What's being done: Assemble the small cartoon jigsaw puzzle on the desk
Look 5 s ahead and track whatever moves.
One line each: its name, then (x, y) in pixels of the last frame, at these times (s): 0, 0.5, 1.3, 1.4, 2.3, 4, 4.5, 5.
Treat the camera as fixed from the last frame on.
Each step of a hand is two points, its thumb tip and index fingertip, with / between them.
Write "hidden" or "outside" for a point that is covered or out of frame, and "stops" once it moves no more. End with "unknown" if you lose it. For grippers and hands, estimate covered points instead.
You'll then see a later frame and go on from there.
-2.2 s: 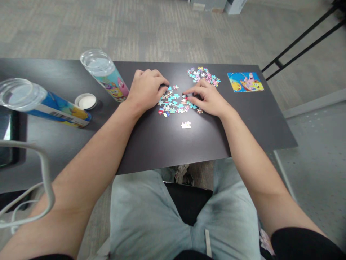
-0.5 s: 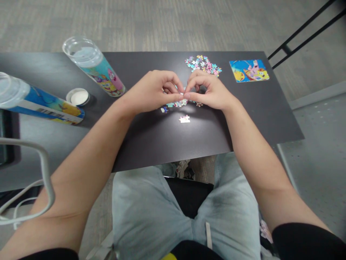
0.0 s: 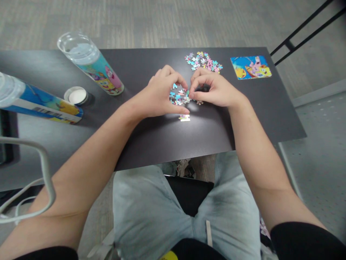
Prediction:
joined strip of puzzle pieces: (184, 118) (176, 114) (179, 115) (180, 114) (183, 115) stops
pale pink edge puzzle piece: (191, 99) (185, 112) (185, 115) (188, 115) stops
yellow-green corner puzzle piece: hidden hidden hidden hidden (151, 91) (150, 90) (149, 95) (148, 99)
left hand: (187, 116)/(185, 92) (178, 114)/(175, 86) (182, 114)/(180, 86) (183, 113)/(180, 86) (157, 93)/(153, 88) (159, 101)/(151, 89) (159, 100)/(151, 93) (161, 99)/(151, 97)
right hand: (184, 101)/(191, 98) (183, 111)/(188, 108) (178, 118)/(185, 105) (177, 112)/(185, 102) (189, 86)/(194, 86) (184, 89)/(192, 89) (185, 90)/(192, 89) unknown

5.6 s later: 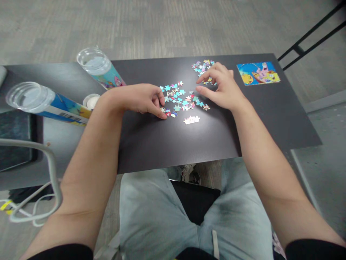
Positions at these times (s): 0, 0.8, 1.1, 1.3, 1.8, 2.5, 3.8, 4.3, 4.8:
whitish edge puzzle piece: hidden hidden hidden hidden hidden (174, 95) (183, 122) stops
left hand: (169, 120)/(164, 109) (179, 115)/(175, 87) (179, 103)/(179, 86) (176, 92)/(178, 86) (177, 94)/(181, 91) (174, 99)/(171, 95) (186, 124)/(183, 120) stops
right hand: (193, 90)/(196, 86) (192, 105)/(198, 90) (193, 100)/(198, 91) (193, 98)/(196, 92) (193, 98)/(195, 93) (192, 99)/(195, 94) (185, 123)/(185, 100) (186, 120)/(183, 100) (185, 118)/(183, 100)

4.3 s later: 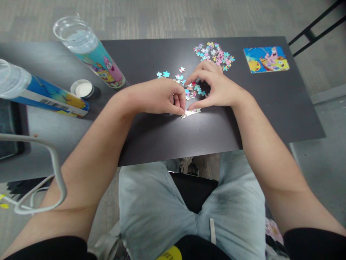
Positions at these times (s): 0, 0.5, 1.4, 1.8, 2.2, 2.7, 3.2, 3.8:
yellow-green corner puzzle piece: (158, 93) (158, 93) (158, 93) (158, 93) (158, 93) (159, 93) (168, 100) (178, 115)
left hand: (186, 117)/(182, 112) (185, 114)/(181, 112) (188, 114)/(180, 110) (174, 70)/(164, 69) (162, 79)/(160, 75) (162, 101)/(157, 92) (173, 100)/(170, 96) (184, 119)/(178, 114)
right hand: (186, 111)/(182, 89) (184, 109)/(183, 88) (185, 110)/(181, 88) (185, 110)/(184, 87) (191, 90)/(191, 78) (191, 90)/(190, 81) (185, 109)/(185, 85) (187, 112)/(185, 87)

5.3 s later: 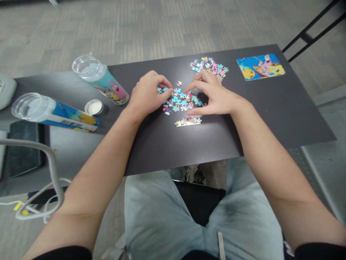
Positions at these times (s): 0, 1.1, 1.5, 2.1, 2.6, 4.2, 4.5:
left hand: (175, 94)/(172, 91) (178, 124)/(175, 120) (180, 127)/(175, 122) (180, 129)/(175, 122) (175, 95)/(162, 95) (168, 96)/(161, 90) (167, 96)/(160, 90)
right hand: (185, 119)/(184, 96) (186, 119)/(183, 97) (186, 120)/(181, 99) (186, 122)/(182, 99) (192, 92)/(191, 82) unknown

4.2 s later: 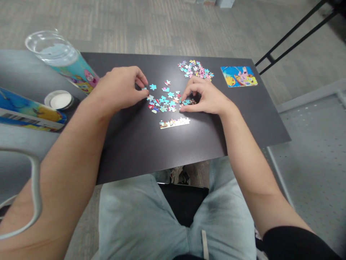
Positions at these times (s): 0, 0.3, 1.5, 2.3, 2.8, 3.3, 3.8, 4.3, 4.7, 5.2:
left hand: (155, 96)/(147, 88) (155, 95)/(146, 88) (157, 95)/(148, 88) (155, 96)/(147, 89) (152, 93)/(144, 87) (152, 94)/(147, 86) (150, 95)/(148, 86) (148, 92)/(147, 86) (151, 93)/(147, 89) (152, 99)/(146, 93)

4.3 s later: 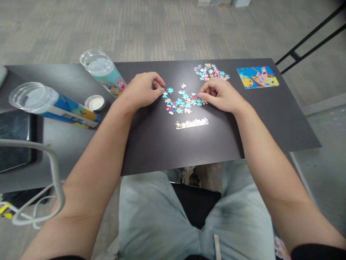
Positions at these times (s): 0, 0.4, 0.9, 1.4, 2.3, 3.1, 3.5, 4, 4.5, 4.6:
turquoise puzzle piece: (165, 95) (164, 95) (164, 94) (166, 94) (168, 87) (170, 101) stops
red and blue puzzle piece: (194, 95) (193, 95) (193, 95) (192, 96) (194, 86) (195, 89) stops
left hand: (165, 94)/(164, 89) (168, 95)/(163, 91) (169, 101)/(163, 95) (167, 102)/(164, 94) (177, 94)/(168, 91) (172, 105)/(166, 101) stops
right hand: (193, 99)/(200, 99) (194, 97)/(192, 94) (194, 97)/(195, 94) (191, 100)/(193, 97) (192, 88)/(192, 88) (191, 94)/(193, 89) (190, 94)/(192, 90) (190, 96)/(191, 91) stops

